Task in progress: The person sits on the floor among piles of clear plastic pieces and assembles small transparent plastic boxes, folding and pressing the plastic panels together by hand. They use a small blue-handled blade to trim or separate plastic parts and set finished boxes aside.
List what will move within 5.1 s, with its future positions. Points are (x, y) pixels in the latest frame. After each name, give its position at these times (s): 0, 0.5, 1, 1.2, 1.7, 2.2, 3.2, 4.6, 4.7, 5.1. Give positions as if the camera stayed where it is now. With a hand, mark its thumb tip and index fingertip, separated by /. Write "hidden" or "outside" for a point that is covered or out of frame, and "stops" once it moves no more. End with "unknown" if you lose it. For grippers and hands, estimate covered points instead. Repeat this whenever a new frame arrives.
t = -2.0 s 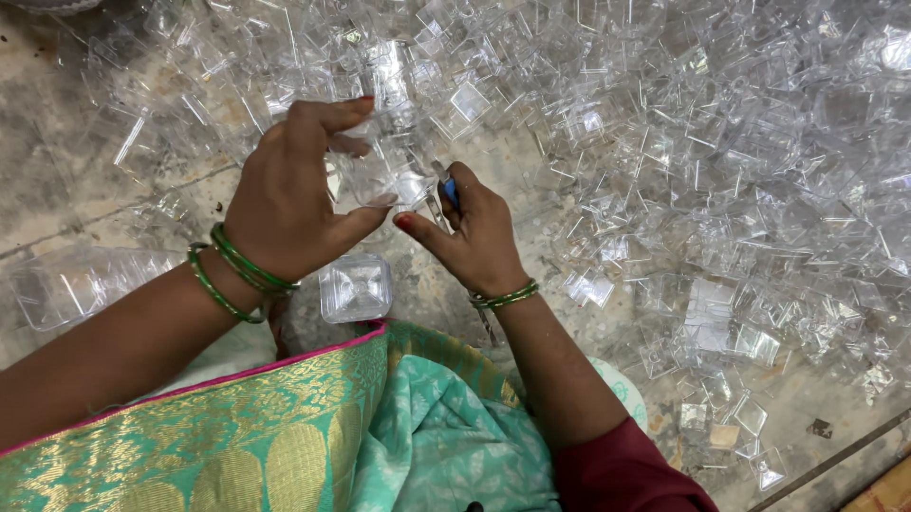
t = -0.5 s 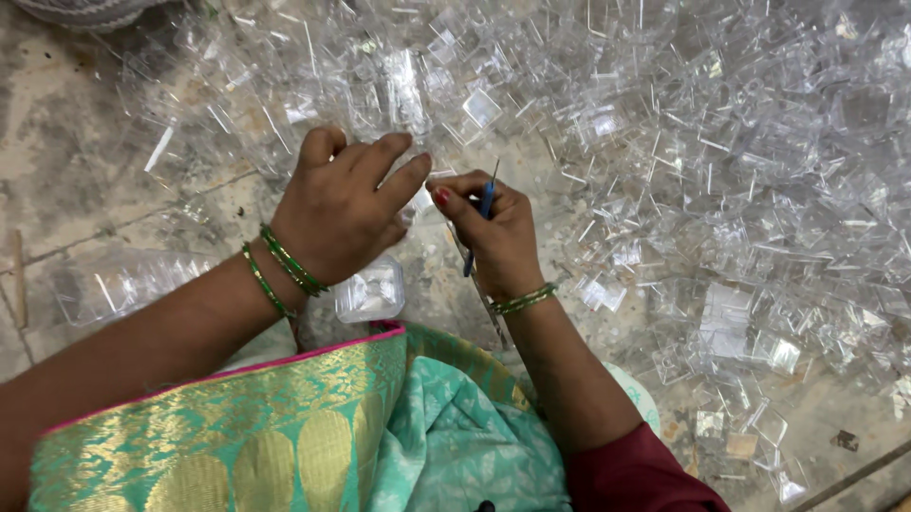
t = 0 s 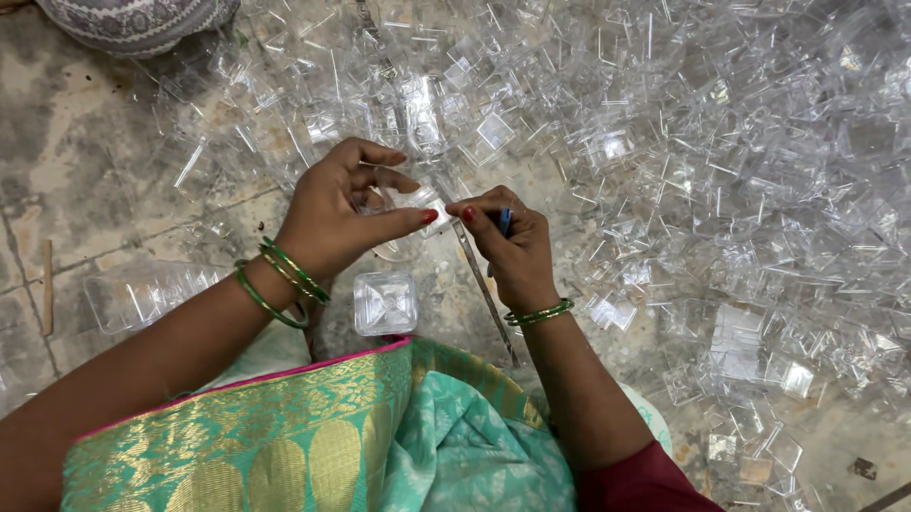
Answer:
blue-handled blade: (504, 223) (510, 231) (506, 226) (505, 221) (474, 221) (465, 240) (473, 215) (484, 227) stops
clear square plastic box: (408, 203) (414, 229) (406, 233) (418, 234) (420, 221) (418, 210) (422, 220) (407, 203) (406, 201) (409, 195)
left hand: (425, 222)/(404, 164) (405, 199)/(426, 208) (390, 190)/(430, 220) (404, 232)/(434, 215) (414, 267)/(430, 191) (419, 260)/(423, 187) (436, 269)/(430, 202) (427, 252)/(405, 177) (430, 250)/(404, 175) (430, 240)/(403, 169)
right hand: (467, 209)/(454, 209) (476, 226)/(468, 223) (474, 225)/(469, 227) (474, 219)/(474, 215) (423, 272)/(463, 234) (419, 250)/(464, 247) (418, 260)/(476, 222) (445, 226)/(452, 221) (443, 223)/(449, 220) (444, 214)/(448, 214)

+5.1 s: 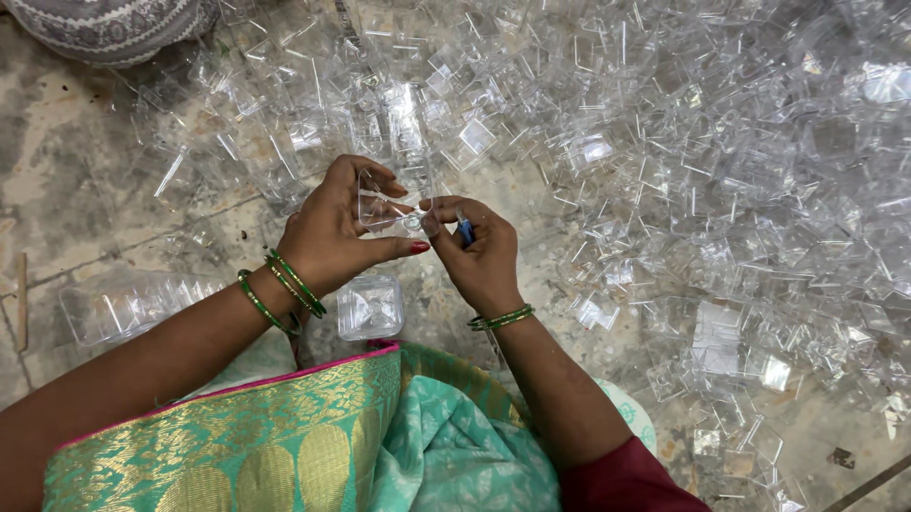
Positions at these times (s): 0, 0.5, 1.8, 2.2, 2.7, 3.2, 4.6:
blue-handled blade: (465, 230) (474, 215) (468, 221) (468, 220) (461, 222) (451, 227) (443, 226)
clear square plastic box: (393, 203) (410, 215) (398, 206) (404, 210) (408, 218) (409, 222) (399, 214)
left hand: (415, 248)/(386, 178) (422, 259)/(388, 203) (416, 251)/(381, 175) (414, 255)/(385, 175) (412, 256)/(389, 184) (401, 253)/(389, 184) (402, 261)/(376, 183)
right hand: (428, 222)/(432, 221) (444, 207)/(445, 205) (429, 218)/(436, 222) (421, 221)/(435, 226) (420, 223)/(434, 225) (409, 219)/(421, 220) (397, 226)/(406, 220)

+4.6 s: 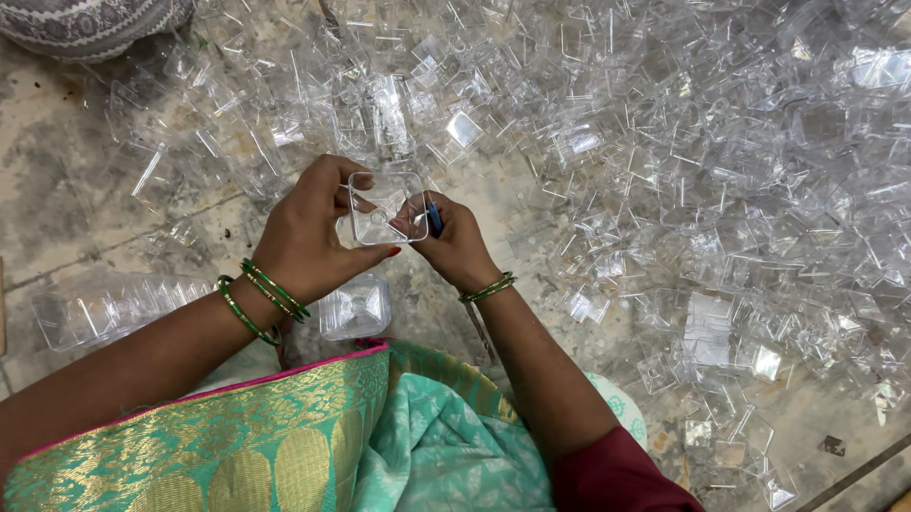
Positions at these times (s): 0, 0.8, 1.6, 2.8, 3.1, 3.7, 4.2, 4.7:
blue-handled blade: (434, 219) (437, 242) (442, 248) (437, 248) (434, 248) (434, 242) stops
clear square plastic box: (389, 208) (376, 200) (362, 205) (398, 209) (405, 204) (404, 190) (400, 178) (390, 187)
left hand: (393, 256)/(364, 177) (389, 247)/(355, 170) (371, 236)/(351, 171) (369, 220)/(372, 204) (371, 201)/(365, 194) (380, 181)/(368, 180) (388, 169)/(377, 156) (399, 162)/(386, 163)
right hand: (387, 220)/(396, 214) (403, 201)/(394, 213) (417, 204)/(412, 223) (417, 211)/(409, 217) (417, 211)/(413, 213) (414, 201)/(406, 212) (417, 193)/(418, 199) (416, 185)/(417, 197)

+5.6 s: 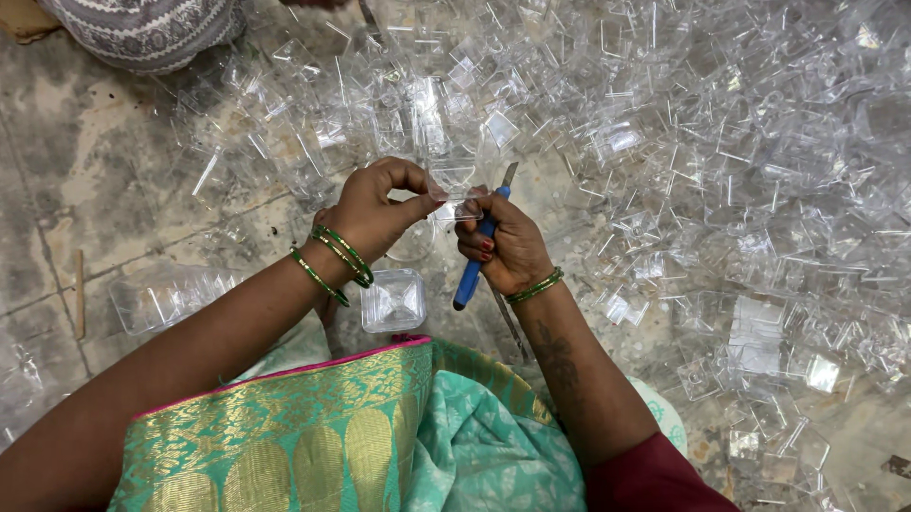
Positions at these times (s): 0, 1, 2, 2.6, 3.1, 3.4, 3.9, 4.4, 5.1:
blue-handled blade: (484, 238) (475, 231) (487, 232) (478, 243) (497, 231) (467, 258) (611, 203) (684, 190) (677, 220)
clear square plastic box: (451, 192) (424, 187) (466, 185) (444, 192) (421, 198) (388, 281) (393, 306) (406, 295) (401, 290)
left hand: (457, 191)/(447, 186) (448, 168)/(429, 170) (442, 209)/(448, 184) (448, 205)/(434, 204) (425, 232)/(398, 141) (369, 336)/(383, 232) (400, 355)/(388, 267) (394, 338)/(421, 247) (419, 218)/(416, 76)
right hand: (476, 186)/(474, 202) (460, 188)/(467, 201) (487, 175)/(482, 198) (476, 188)/(471, 195) (479, 192)/(480, 200) (437, 255)/(438, 269) (603, 156)/(591, 168) (631, 183)/(666, 178) (644, 178)/(652, 159)

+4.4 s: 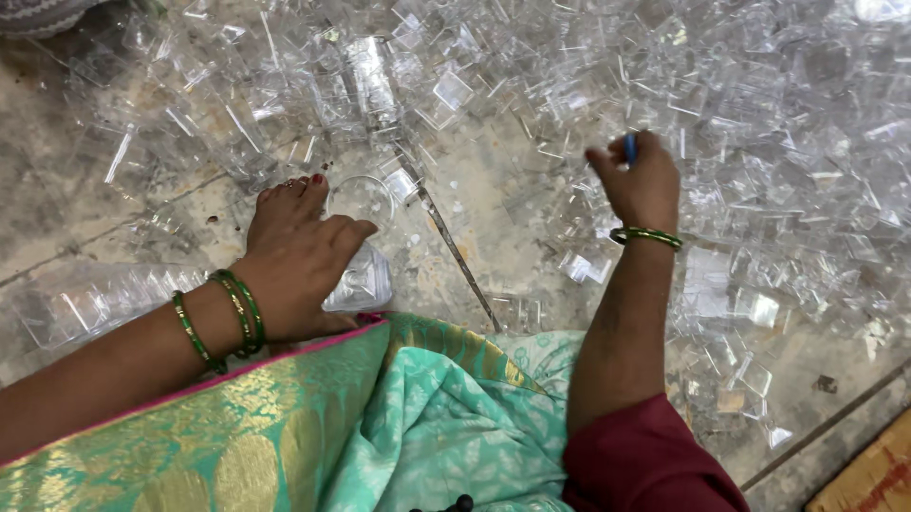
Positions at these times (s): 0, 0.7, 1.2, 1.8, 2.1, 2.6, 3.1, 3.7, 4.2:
blue-handled blade: (629, 149) (624, 180) (444, 218) (476, 178) (425, 217) (417, 233) (429, 211) (439, 206) (446, 198)
clear square plastic box: (356, 277) (335, 274) stops
clear square plastic box: hidden hidden (390, 151) (349, 140) (348, 158) (345, 169) (369, 191) (341, 157) (366, 174)
left hand: (349, 323)/(369, 226) (359, 194)/(338, 33) (416, 199)/(391, 108) (374, 179)/(349, 95) (379, 203)/(340, 122) (359, 209)/(337, 130) (378, 239)/(374, 142) (370, 199)/(333, 109) (392, 223)/(350, 101)
right hand: (579, 146)/(612, 139) (590, 139)/(597, 120) (420, 172)/(409, 180) (439, 148)/(438, 116) (390, 195)/(379, 163) (372, 221)/(358, 177) (407, 202)/(375, 148) (400, 207)/(393, 161) (399, 239)/(433, 179)

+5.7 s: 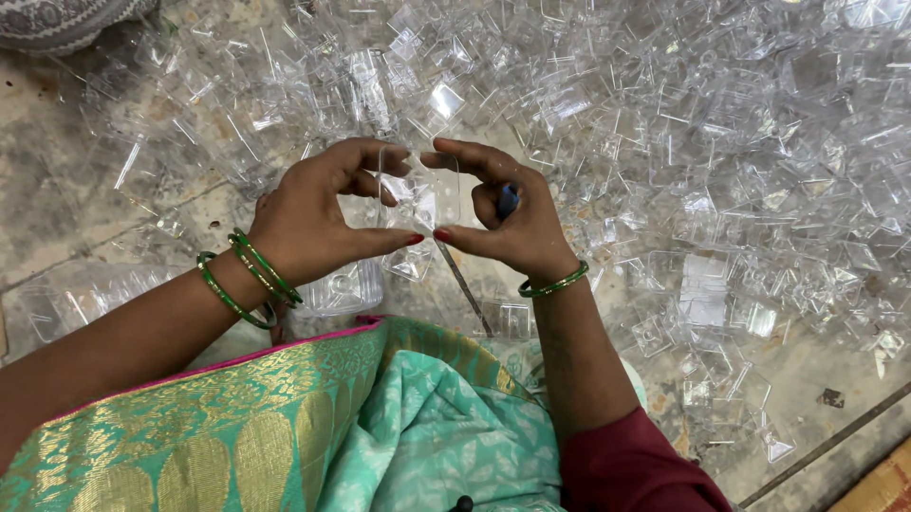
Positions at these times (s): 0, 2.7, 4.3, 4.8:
blue-handled blade: (507, 199) outside outside outside
clear square plastic box: (420, 192) outside outside outside
left hand: (408, 244)/(397, 166) (358, 177)/(382, 145) unknown
right hand: (446, 236)/(444, 146) outside outside outside

